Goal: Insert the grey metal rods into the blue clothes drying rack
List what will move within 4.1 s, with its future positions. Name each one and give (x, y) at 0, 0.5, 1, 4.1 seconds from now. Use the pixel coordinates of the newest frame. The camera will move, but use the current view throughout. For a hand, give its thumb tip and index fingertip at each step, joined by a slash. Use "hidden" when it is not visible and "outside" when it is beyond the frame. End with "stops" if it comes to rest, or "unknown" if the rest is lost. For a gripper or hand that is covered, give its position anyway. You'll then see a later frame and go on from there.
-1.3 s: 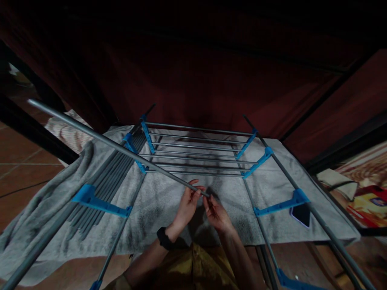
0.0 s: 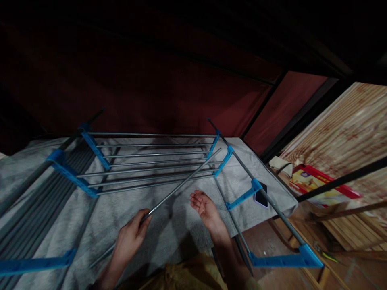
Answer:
grey metal rod: (169, 196) (170, 211) (175, 204) (162, 171)
left hand: (151, 216)/(150, 216) (155, 222)/(157, 222) (138, 222)/(140, 222) (54, 195)/(52, 200)
right hand: (196, 194)/(197, 194) (204, 192)/(207, 191) (211, 189)/(213, 191) (206, 159)/(206, 159)

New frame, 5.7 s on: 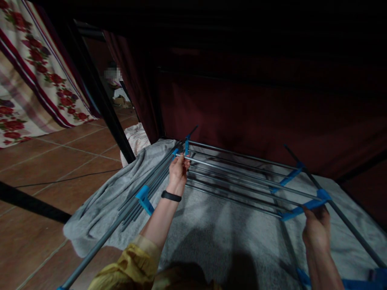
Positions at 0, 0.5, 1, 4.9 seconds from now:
grey metal rod: (239, 173) (238, 175) (233, 173) (233, 162)
left hand: (184, 153)/(183, 156) (185, 155)/(181, 161) (184, 156)/(173, 157) (189, 150)/(182, 149)

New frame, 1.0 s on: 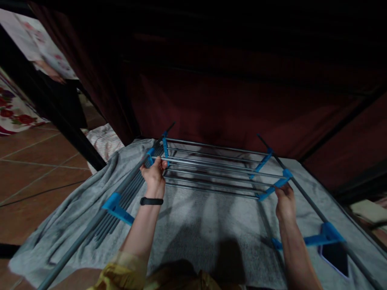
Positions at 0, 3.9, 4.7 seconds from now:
grey metal rod: (215, 166) (215, 156) (216, 156)
left hand: (162, 156)/(150, 158) (167, 148)/(160, 148) (166, 153)/(163, 150)
right hand: (275, 187)/(280, 183) (279, 173)/(279, 167) (272, 181)/(277, 175)

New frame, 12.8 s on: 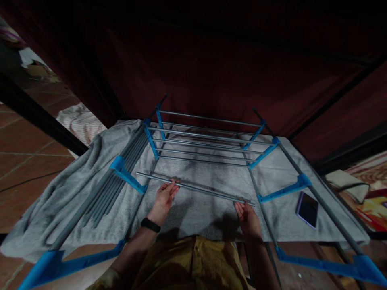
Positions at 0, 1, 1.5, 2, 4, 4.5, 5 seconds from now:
grey metal rod: (195, 188) (189, 185) (187, 183) (188, 183) (198, 182) (196, 176) (181, 166)
left hand: (177, 182)/(170, 184) (187, 185)/(183, 184) (193, 188)/(190, 185) (193, 187)/(190, 185) (202, 180)/(197, 180) (207, 179)/(201, 177) (208, 180)/(203, 176)

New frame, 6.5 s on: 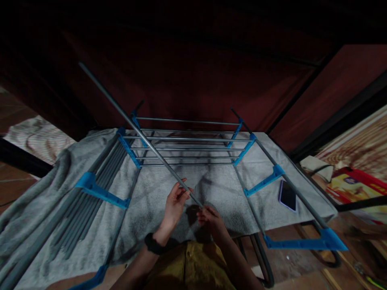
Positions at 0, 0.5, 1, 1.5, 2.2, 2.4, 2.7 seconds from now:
grey metal rod: (154, 150) (172, 149) (173, 146) (184, 145) (194, 152) (192, 156) (193, 162)
left hand: (191, 191)/(187, 181) (197, 202)/(193, 193) (192, 204)/(189, 194) (182, 202)/(181, 196) (168, 204)/(165, 202) (166, 204)/(164, 202) (163, 207)/(162, 203)
right hand: (202, 208)/(200, 210) (192, 213)/(191, 219) (188, 216)/(188, 215) (197, 205)/(197, 207) (203, 199)/(203, 202) (205, 197)/(205, 199) (209, 193)/(208, 194)

